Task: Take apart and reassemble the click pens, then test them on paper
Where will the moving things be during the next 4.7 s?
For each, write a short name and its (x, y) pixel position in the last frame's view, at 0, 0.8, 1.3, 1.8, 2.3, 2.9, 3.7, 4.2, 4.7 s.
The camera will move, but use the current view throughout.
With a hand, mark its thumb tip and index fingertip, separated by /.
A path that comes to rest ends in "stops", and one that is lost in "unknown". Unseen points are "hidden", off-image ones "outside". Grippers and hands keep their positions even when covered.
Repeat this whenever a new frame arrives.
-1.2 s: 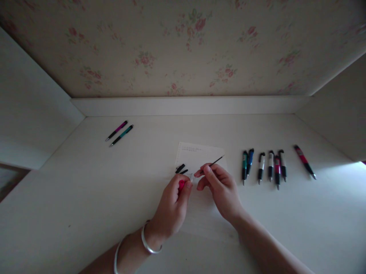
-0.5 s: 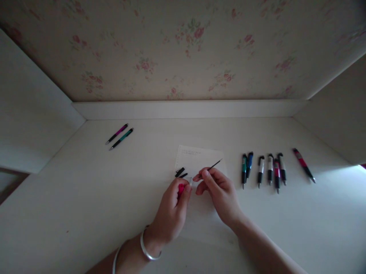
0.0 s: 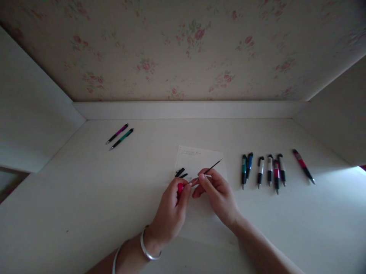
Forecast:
pink click pen barrel: (180, 189) (181, 189) (181, 189) (180, 188) (180, 189) (186, 194) stops
thin ink refill: (207, 171) (210, 171) (209, 172) (209, 173) (208, 171) (208, 172) (209, 176) (205, 180) (201, 185)
left hand: (189, 185)/(190, 192) (190, 185)/(190, 192) (190, 185)/(190, 191) (189, 184)/(189, 191) (189, 185)/(189, 191) (194, 191)/(194, 197) (194, 190)/(196, 197) (195, 191)/(197, 196) (196, 193)/(202, 189)
right hand: (199, 174)/(198, 177) (202, 172)/(199, 178) (201, 172)/(198, 178) (197, 177)/(193, 180) (201, 174)/(197, 176) (201, 176)/(197, 178) (196, 183)/(192, 187) (193, 185)/(188, 192) (192, 192)/(186, 188)

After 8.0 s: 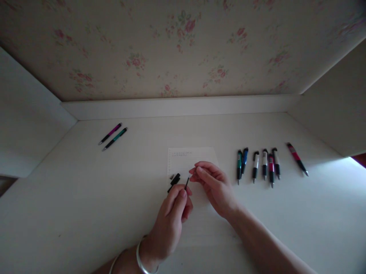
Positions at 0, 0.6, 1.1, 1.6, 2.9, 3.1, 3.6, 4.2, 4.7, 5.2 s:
pink click pen barrel: hidden hidden hidden hidden (168, 198) (171, 200) (173, 204) hidden hidden hidden
thin ink refill: (186, 185) (190, 187) (189, 188) (189, 187) (166, 174) (169, 175) (173, 178) (182, 182) (189, 185) (189, 184)
black tapered pen tube: (173, 186) (173, 186) (173, 186) (173, 186) (173, 186) (173, 186) (173, 186) (182, 183) (196, 170) (195, 170)
small pen spring: (193, 172) (193, 181) (192, 180) (191, 183) (166, 171) (170, 171) hidden hidden hidden hidden
left hand: (184, 189)/(190, 200) (188, 189)/(189, 211) (188, 189)/(189, 210) (188, 188)/(189, 209) (167, 178)/(172, 197) (170, 179)/(175, 198) (174, 181)/(178, 201) (177, 180)/(180, 198) (188, 188)/(189, 207) (188, 188)/(190, 204)
right hand: (198, 168)/(196, 165) (198, 173)/(196, 169) (196, 174)/(194, 169) (193, 178)/(192, 170) (194, 179)/(191, 179) (192, 182)/(188, 175) (181, 194)/(176, 186) (187, 185)/(181, 185) (200, 167)/(200, 153) (198, 171)/(195, 157)

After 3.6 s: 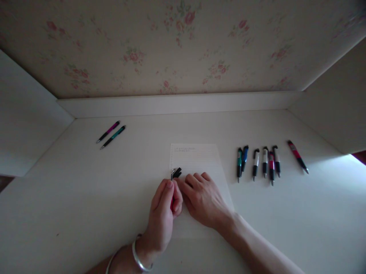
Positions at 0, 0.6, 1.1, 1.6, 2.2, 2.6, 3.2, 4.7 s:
pink click pen barrel: (172, 202) hidden hidden hidden hidden (180, 198) (180, 204) (180, 195)
thin ink refill: (172, 177) (181, 180) (188, 183) (188, 183) hidden hidden hidden hidden
black tapered pen tube: (177, 175) (180, 181) (196, 167) (195, 168) (188, 176) (183, 188) (182, 190) (193, 184)
left hand: (173, 180)/(177, 200) (176, 178)/(179, 197) (188, 186)/(189, 205) (187, 186)/(189, 202) (189, 187)/(190, 202) (191, 191)/(194, 191) (192, 191)/(194, 186) (191, 191)/(190, 191)
right hand: (180, 192)/(175, 184) (186, 183)/(180, 183) (200, 165)/(199, 151) (197, 169)/(195, 155) (190, 177)/(188, 160) (184, 188)/(184, 191) (183, 192)/(182, 194) (188, 184)/(196, 189)

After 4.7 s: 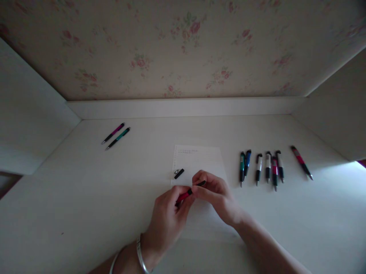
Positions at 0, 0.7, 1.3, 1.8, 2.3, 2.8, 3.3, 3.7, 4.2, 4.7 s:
pink click pen barrel: (183, 197) (183, 198) (182, 197) (179, 200) (182, 199) (182, 200) (173, 196) (168, 193) (177, 196) (181, 199)
black tapered pen tube: (197, 186) (196, 187) (194, 186) (193, 186) (195, 187) (193, 187) (181, 178) (172, 171) (185, 176) (193, 181)
black rubber grip sleeve: (180, 174) (180, 174) (180, 174) (180, 174) (180, 174) (180, 174) (180, 174) (182, 176) (191, 171) (202, 166)
left hand: (194, 194)/(193, 193) (193, 197)/(194, 192) (190, 193)/(192, 197) (188, 191)/(194, 199) (189, 192)/(193, 197) (190, 194)/(197, 195) (180, 185)/(185, 191) (172, 179)/(177, 187) (184, 183)/(187, 199) (190, 189)/(191, 201)
right hand: (192, 187)/(200, 192) (191, 190)/(195, 195) (192, 190)/(190, 187) (194, 188)/(188, 185) (192, 189)/(192, 197) (195, 183)/(186, 184) (194, 179)/(185, 175) (188, 184)/(177, 174) (191, 179)/(182, 173) (206, 162)/(205, 159)

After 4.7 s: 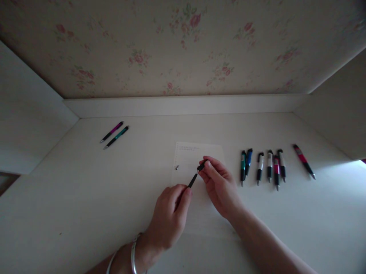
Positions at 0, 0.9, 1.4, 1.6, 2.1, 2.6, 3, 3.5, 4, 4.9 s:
pink click pen barrel: (180, 199) (179, 197) (173, 193) (174, 194) (172, 192) (175, 194) (177, 197) (181, 200) stops
black rubber grip sleeve: (202, 166) (190, 177) (180, 175) (182, 177) (180, 176) (185, 178) (188, 181) (193, 185) (191, 184) (192, 187)
silver pen tip cone: (177, 167) (177, 167) hidden hidden hidden (199, 168) (198, 171) (200, 172) (196, 177) (198, 179)
left hand: (190, 189)/(190, 201) (188, 187)/(192, 190) (179, 183)/(185, 180) (179, 183)/(186, 185) (179, 183)/(184, 191) (185, 184)/(190, 192) (190, 187)/(191, 198) (193, 190)/(193, 200) (192, 190)/(195, 193) (193, 193)/(196, 196)
right hand: (206, 162)/(205, 158) (191, 180)/(190, 168) (186, 180)/(178, 165) (183, 179)/(177, 161) (184, 163)/(178, 163) (202, 167)/(200, 165) (203, 171)/(203, 163) (203, 171)/(200, 164) (198, 179)/(193, 171) (200, 180)/(192, 175)

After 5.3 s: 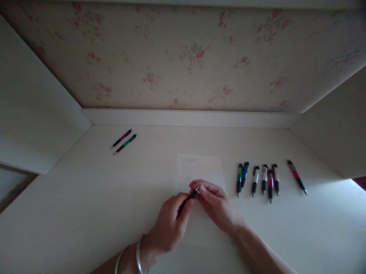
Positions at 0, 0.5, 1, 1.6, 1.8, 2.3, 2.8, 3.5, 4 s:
pink click pen barrel: (182, 207) (183, 209) (191, 198) (195, 199) (193, 198) (214, 182) (211, 181) (215, 181) (210, 187)
black rubber grip sleeve: (193, 195) (195, 196) (199, 190) (205, 189) (203, 189) (224, 179) (219, 178) (227, 170) (215, 171)
silver pen tip cone: (198, 188) (200, 190) (206, 186) (211, 181) (217, 180) (231, 178) (225, 175) (234, 164) (219, 161)
white sheet of paper: (200, 196) (200, 196) (200, 196) (200, 196) (200, 196) (200, 196) (196, 195) (198, 198) (203, 206)
left hand: (192, 199)/(195, 205) (194, 200)/(196, 207) (191, 197)/(195, 208) (195, 203)/(198, 204) (194, 201)/(195, 206) (194, 202)/(199, 196) (200, 216)/(206, 216) (201, 219)/(208, 214) (209, 233)/(208, 230)
right hand: (201, 187)/(195, 186) (199, 189)/(196, 189) (205, 181)/(201, 184) (210, 180)/(205, 180) (209, 180)/(204, 181) (215, 180)/(212, 173) (212, 180)/(208, 173) (219, 175)/(224, 160) (210, 173)/(207, 169)

